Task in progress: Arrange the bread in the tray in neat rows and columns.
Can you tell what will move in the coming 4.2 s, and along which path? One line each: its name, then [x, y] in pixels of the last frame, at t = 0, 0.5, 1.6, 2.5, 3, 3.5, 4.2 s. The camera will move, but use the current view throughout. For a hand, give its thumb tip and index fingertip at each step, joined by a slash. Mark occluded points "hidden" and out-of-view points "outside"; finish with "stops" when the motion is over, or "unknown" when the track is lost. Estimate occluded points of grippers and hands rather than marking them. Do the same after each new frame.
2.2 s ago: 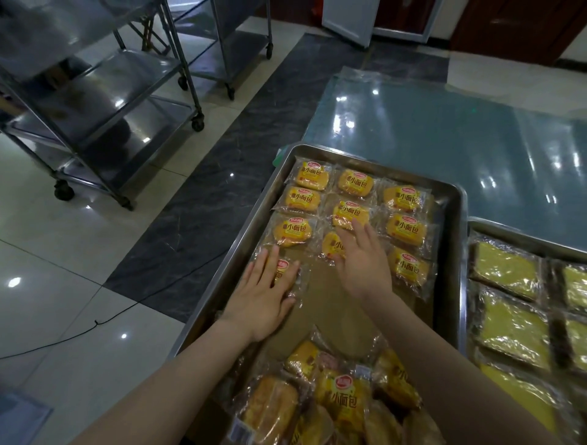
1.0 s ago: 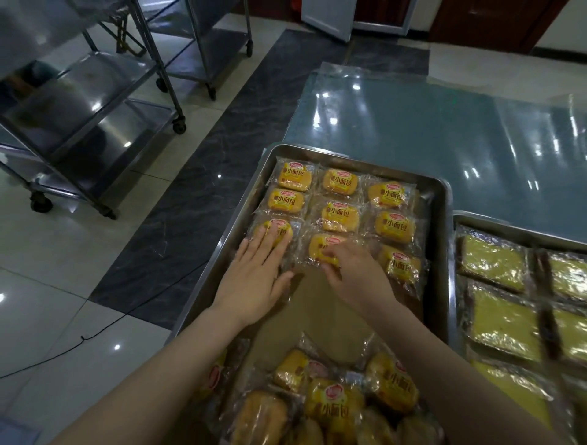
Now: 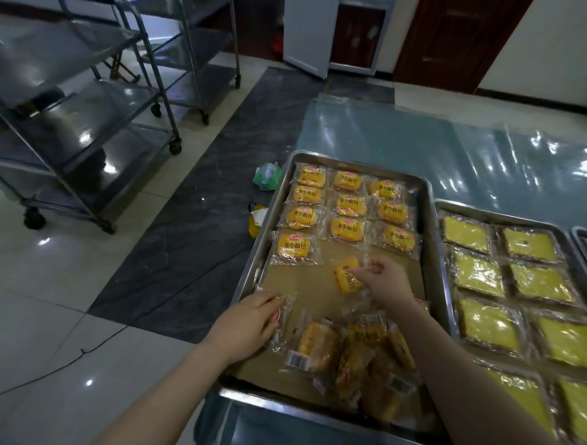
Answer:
wrapped yellow bun: [349, 275] [347, 270] [350, 255] [344, 258] stops
wrapped yellow bun: [273, 321] [278, 317] [274, 305] [286, 292] hidden hidden hidden
wrapped yellow bun: [316, 346] [316, 346] [316, 346] [316, 346] [318, 317] [331, 323] [342, 282]
left hand: [279, 317]/[287, 290] [282, 319]/[287, 292] [272, 317]/[268, 293] [266, 302]/[273, 295] [307, 292]/[314, 270] [307, 295]/[311, 266] [323, 279]/[326, 279]
right hand: [350, 268]/[361, 260] [357, 262]/[357, 248] [315, 270]/[308, 260] [306, 283]/[292, 256] [308, 322]/[309, 296] [330, 329]/[331, 308] [373, 262]/[343, 276]

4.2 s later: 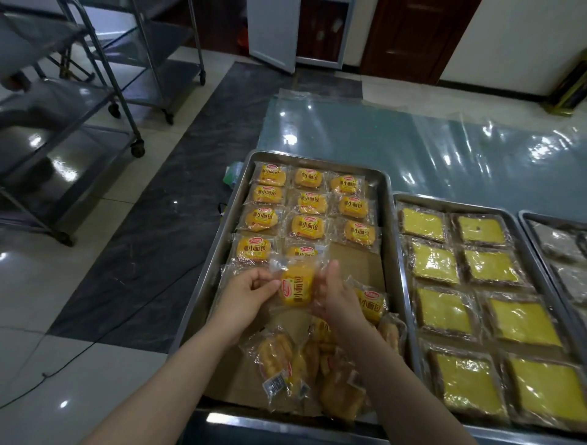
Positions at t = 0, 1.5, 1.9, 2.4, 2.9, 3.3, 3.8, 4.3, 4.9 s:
wrapped yellow bun: [369, 304] [369, 304] [369, 304] [356, 299] [357, 267] [355, 258] [361, 262] [356, 263] [356, 260]
wrapped yellow bun: [275, 358] [275, 358] [275, 358] [249, 333] [243, 335] [243, 337] [229, 331] [228, 332] [236, 340]
left hand: [278, 282]/[280, 282] [266, 303]/[252, 267] [252, 315]/[250, 299] [227, 325]/[224, 330] [224, 327]/[224, 314] [224, 330]/[224, 316] [200, 322]/[217, 327] [241, 331]/[238, 299] [250, 347]/[249, 307]
right hand: [326, 260]/[298, 277] [290, 295]/[285, 265] [313, 289]/[311, 262] [362, 297]/[370, 296] [338, 284]/[348, 253] [356, 275]/[342, 242] [329, 276]/[322, 261] [332, 292]/[327, 280] [329, 350]/[332, 317]

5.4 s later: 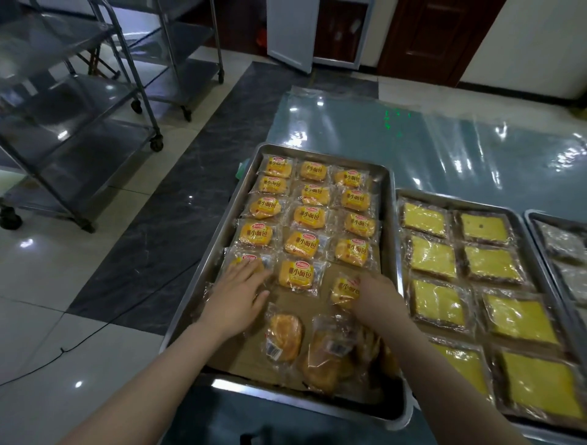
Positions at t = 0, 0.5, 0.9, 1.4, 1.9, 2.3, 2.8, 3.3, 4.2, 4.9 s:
wrapped yellow bun: [346, 292] [348, 282] stops
wrapped yellow bun: [283, 336] [283, 336] [283, 336] [288, 298] [293, 320] [290, 322] [311, 282] [315, 286] [301, 295] hidden
wrapped yellow bun: [325, 358] [325, 358] [325, 358] [325, 358] [325, 358] [325, 358] [325, 358] [325, 358] [325, 358] [245, 309]
left hand: [268, 289]/[274, 263] [287, 270]/[277, 237] [270, 287]/[270, 275] [283, 309]/[278, 301] [277, 331]/[303, 305] [273, 322]/[287, 308] [288, 313]/[306, 285] [242, 318]/[242, 281] [237, 316]/[235, 277] [236, 306]/[245, 314]
right hand: [358, 297]/[359, 279] [318, 298]/[337, 266] [316, 293]/[337, 262] [355, 301]/[351, 293] [359, 330]/[359, 304] [352, 322]/[353, 300] [313, 287]/[325, 269] [327, 267]/[315, 261] [299, 366]/[284, 313] [276, 289]/[270, 290]

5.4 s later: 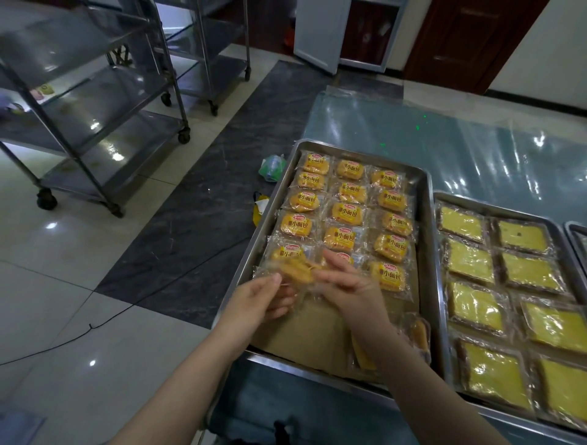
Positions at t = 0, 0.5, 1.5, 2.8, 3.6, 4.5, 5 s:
wrapped yellow bun: [295, 270] [291, 276] [279, 325] stops
wrapped yellow bun: [364, 353] [364, 353] [368, 345] [343, 330] [358, 339] stops
wrapped yellow bun: hidden hidden hidden [422, 330] [406, 326] [362, 295] [345, 292]
wrapped yellow bun: [417, 336] [417, 336] [417, 336] hidden hidden [399, 321] [393, 312]
left hand: [281, 277]/[294, 281] [277, 289]/[277, 277] [286, 320]/[276, 282] [325, 348]/[364, 329] [372, 312]/[374, 291] [311, 279]/[320, 281] [296, 279]/[302, 279]
right hand: [315, 287]/[310, 274] [303, 292]/[313, 273] [362, 319]/[356, 314] [442, 325]/[422, 312] [393, 304]/[395, 289] [390, 347]/[390, 308] [407, 306]/[401, 299]

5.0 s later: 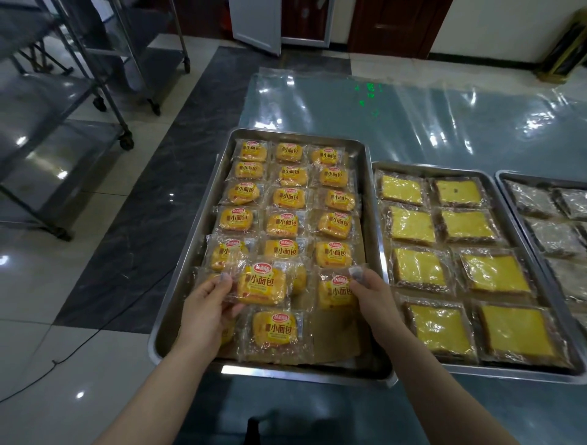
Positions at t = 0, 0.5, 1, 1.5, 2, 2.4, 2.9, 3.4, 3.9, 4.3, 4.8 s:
wrapped yellow bun: [297, 278] [297, 278] [297, 278] [297, 278] [297, 278] [279, 277] [281, 288] [284, 291] stops
wrapped yellow bun: [262, 284] [259, 285] [331, 309] [336, 336] [332, 341] [338, 340] [345, 339] stops
left hand: [229, 277]/[238, 275] [226, 279]/[235, 278] [283, 307]/[289, 294] [304, 359]/[313, 326] [305, 364]/[313, 327] [245, 302]/[246, 267] [237, 303]/[233, 266] [254, 271]/[255, 243] [255, 247]/[255, 221] [256, 231]/[253, 206] [263, 236]/[262, 212]
right hand: [351, 281]/[344, 275] [322, 294]/[324, 263] [335, 301]/[343, 275] [324, 341]/[325, 302] [316, 352]/[321, 309] [281, 286]/[276, 257] [264, 297]/[275, 267] [257, 265]/[269, 239] [267, 240]/[274, 214] [287, 233]/[296, 209] [317, 243]/[330, 219]

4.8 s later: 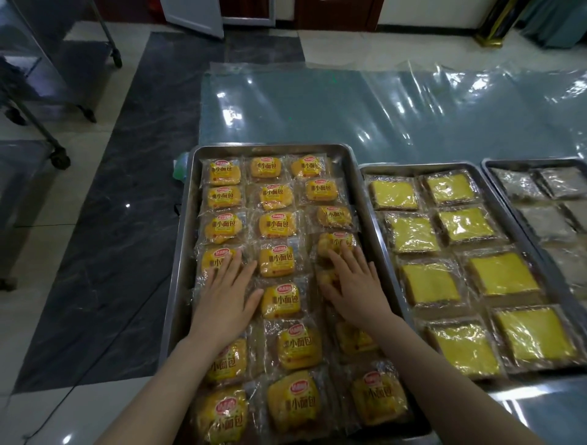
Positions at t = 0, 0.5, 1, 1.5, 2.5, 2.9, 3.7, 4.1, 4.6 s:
left hand: [261, 287]/[253, 254] [264, 292]/[255, 259] [272, 299]/[265, 265] [312, 285]/[303, 252] [313, 296]/[310, 258] [258, 243]/[253, 213] [246, 231]/[236, 213] [248, 217]/[238, 207] [254, 200]/[243, 180]
right hand: [321, 278]/[329, 246] [326, 274]/[328, 262] [319, 275]/[317, 248] [332, 289]/[335, 255] [331, 281]/[344, 246] [315, 229]/[322, 201] [302, 209]/[307, 187] [300, 201]/[306, 183] [293, 180]/[300, 165]

